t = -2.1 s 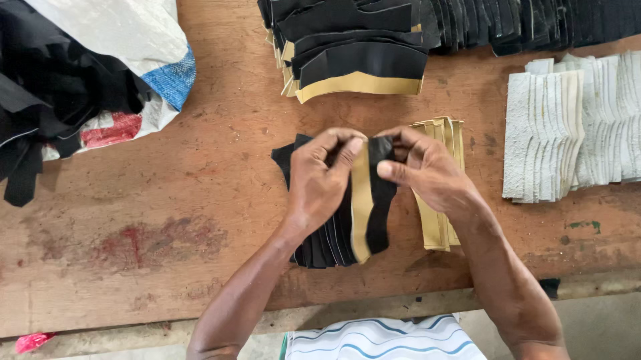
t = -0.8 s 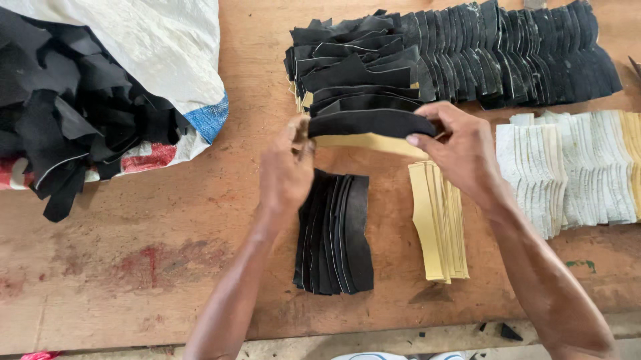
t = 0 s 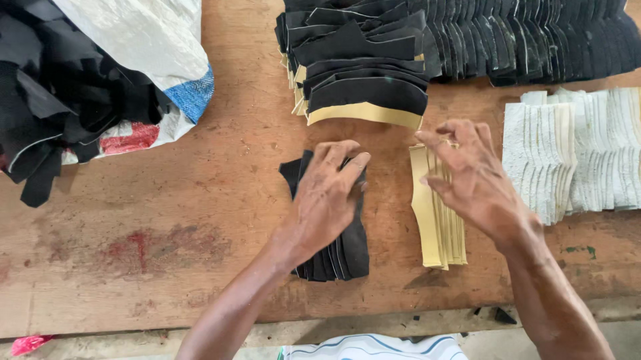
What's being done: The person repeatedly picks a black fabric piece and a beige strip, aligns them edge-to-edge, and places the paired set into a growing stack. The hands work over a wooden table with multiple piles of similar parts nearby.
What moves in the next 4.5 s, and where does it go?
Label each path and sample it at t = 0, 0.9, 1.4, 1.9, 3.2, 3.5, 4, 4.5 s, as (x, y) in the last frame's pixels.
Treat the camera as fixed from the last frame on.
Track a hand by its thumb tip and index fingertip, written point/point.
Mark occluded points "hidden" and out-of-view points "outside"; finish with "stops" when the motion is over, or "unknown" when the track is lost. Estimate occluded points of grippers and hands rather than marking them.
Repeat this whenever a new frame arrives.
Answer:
beige strip: (423, 208) (393, 233) (420, 162) (400, 169) (385, 199) (377, 209) (412, 227) (367, 188)
black fabric piece: (357, 228) (357, 228) (357, 228) (361, 200) (367, 220) (368, 203) (363, 213) (362, 215)
left hand: (361, 184)/(367, 153) (376, 175)/(391, 166) (351, 180)/(360, 150) (365, 215)/(353, 145) (363, 191)/(354, 184) (365, 190)/(353, 187) (366, 194)/(346, 156) (355, 193)/(364, 173)
right hand: (425, 180)/(419, 141) (432, 166)/(419, 156) (412, 181)/(399, 166) (388, 188)/(380, 184) (394, 197)/(381, 182) (381, 200)/(370, 183) (415, 215)/(388, 198) (389, 183)/(374, 173)

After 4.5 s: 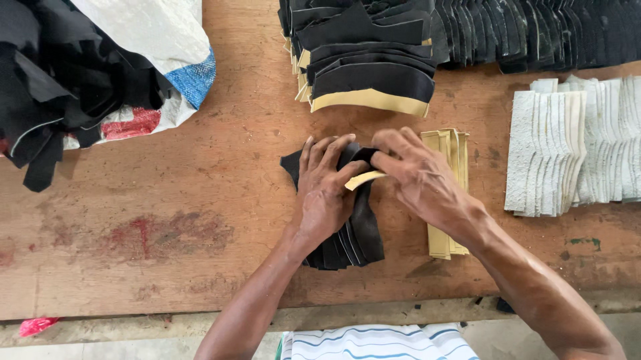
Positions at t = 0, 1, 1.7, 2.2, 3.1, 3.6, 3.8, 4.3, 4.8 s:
beige strip: (370, 177) (519, 239) (441, 169) (430, 165) (432, 165) (417, 170) (413, 170) (408, 174) (404, 172)
black fabric piece: (365, 203) (431, 222) (352, 156) (346, 156) (361, 175) (370, 168) (369, 175) stops
left hand: (358, 183)/(367, 162) (359, 172)/(363, 148) (352, 159)/(363, 139) (353, 149)/(363, 137) (363, 165)/(369, 151) (379, 176)/(381, 154) (380, 175)/(385, 157) (379, 175)/(382, 156) (375, 171)/(381, 157)
right hand: (392, 172)/(378, 162) (494, 237)/(470, 236) (440, 150)/(419, 136) (432, 156)/(426, 143) (430, 170)/(434, 148) (415, 174)/(414, 151) (412, 178)/(410, 155) (409, 178)/(407, 161) (405, 176)/(404, 160)

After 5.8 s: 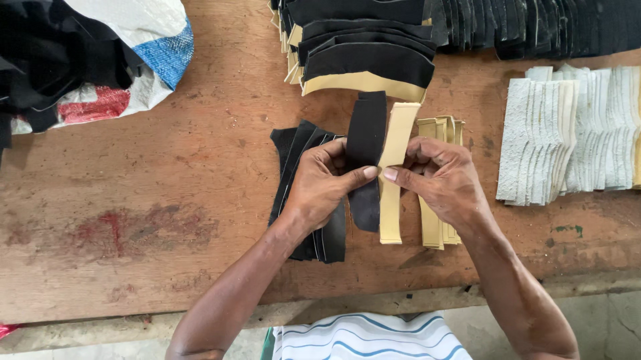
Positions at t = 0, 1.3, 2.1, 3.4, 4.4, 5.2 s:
beige strip: (391, 170) (390, 166) (396, 171) (387, 173) (389, 178) (379, 178)
black fabric piece: (365, 163) (362, 163) (370, 166) (360, 166) (365, 172) (355, 172)
left hand: (376, 170)/(374, 151) (377, 169)/(376, 143) (376, 167)/(377, 144) (374, 162)/(371, 139) (379, 169)/(375, 138) (365, 152)/(362, 131)
right hand: (389, 174)/(391, 161) (389, 165)/(392, 159) (395, 163)/(397, 152) (389, 160)/(390, 152) (390, 163)/(394, 157) (388, 153)/(390, 142)

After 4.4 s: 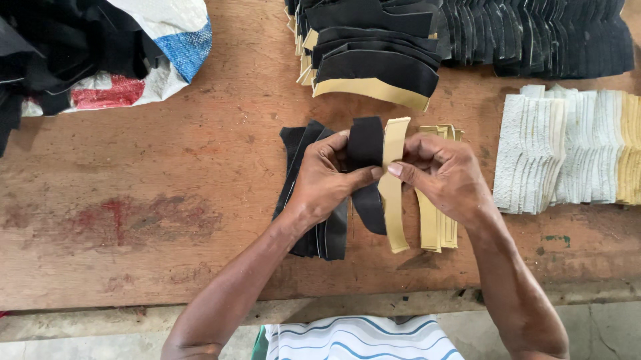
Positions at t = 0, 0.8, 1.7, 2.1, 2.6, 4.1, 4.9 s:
beige strip: (390, 182) (381, 181) (384, 187) (390, 189) (389, 185) (381, 189) (383, 199)
black fabric piece: (367, 175) (357, 174) (362, 181) (367, 184) (365, 179) (357, 183) (362, 191)
left hand: (381, 172)/(378, 142) (368, 155)/(366, 135) (380, 161)/(376, 141) (384, 163)/(381, 144) (374, 158)/(373, 139) (373, 160)/(368, 144) (380, 179)/(380, 155)
right hand: (391, 168)/(395, 162) (390, 157)/(393, 147) (400, 153)/(398, 143) (401, 148)/(400, 143) (394, 161)/(401, 149) (390, 163)/(393, 156) (391, 174)/(393, 169)

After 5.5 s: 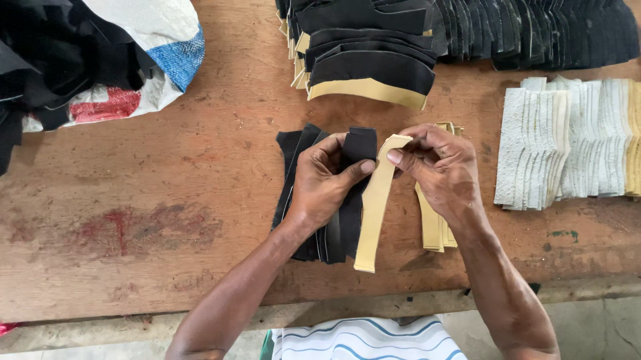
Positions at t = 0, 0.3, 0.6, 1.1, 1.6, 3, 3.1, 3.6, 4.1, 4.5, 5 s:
beige strip: (376, 197) (381, 200) (379, 207) (385, 206) (383, 212) (386, 211) (386, 211) (388, 213) (392, 213) (396, 219) (392, 213)
black fabric piece: (354, 190) (359, 194) (358, 201) (361, 201) (360, 206) (363, 208) (363, 208) (365, 208) (368, 209) (370, 214) (369, 209)
left hand: (374, 165)/(370, 143) (380, 171)/(377, 150) (375, 170)/(373, 143) (373, 166)/(371, 141) (379, 171)/(377, 142) (381, 164)/(374, 131) (381, 164)/(375, 134) (376, 162)/(371, 129) (377, 164)/(374, 135) (377, 169)/(376, 140) (375, 168)/(381, 148)
right hand: (392, 155)/(395, 141) (392, 160)/(395, 146) (389, 166)/(390, 158) (393, 159)/(397, 148) (393, 162)/(394, 156) (397, 157)/(395, 152) (397, 157)/(396, 152) (396, 157)/(396, 155) (393, 158)/(394, 156) (389, 164)/(391, 160) (396, 155)/(394, 152)

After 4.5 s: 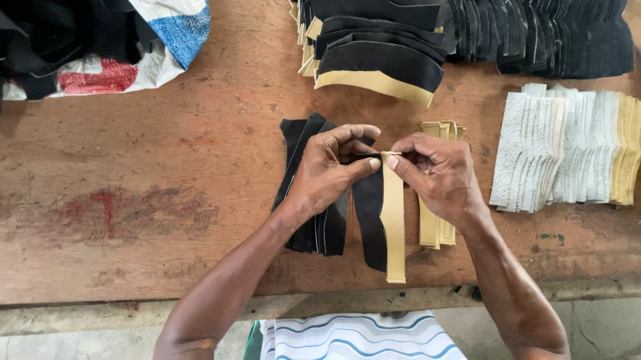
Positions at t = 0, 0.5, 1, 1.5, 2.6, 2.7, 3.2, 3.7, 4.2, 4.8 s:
beige strip: (393, 215) (390, 208) (388, 210) (388, 211) (410, 158) (427, 161) (399, 130) (383, 177) (373, 187) (376, 175)
black fabric piece: (368, 209) (367, 203) (365, 204) (365, 206) (384, 177) (392, 172) (421, 146) (408, 175) (399, 174) (404, 175)
left hand: (377, 164)/(377, 135) (375, 162)/(382, 144) (381, 170)/(385, 149) (382, 159)/(387, 153) (341, 121)/(348, 118) (342, 123)/(340, 117) (373, 180)/(373, 137) (387, 175)/(384, 165) (389, 175)/(381, 157) (382, 176)/(389, 153)
right hand: (389, 160)/(391, 156) (398, 151)/(396, 148) (401, 155)/(401, 148) (398, 154)/(398, 148) (480, 147)/(422, 131) (507, 133)/(424, 134) (421, 164)/(417, 138) (408, 177)/(401, 159) (393, 176)/(393, 165) (398, 178)/(395, 163)

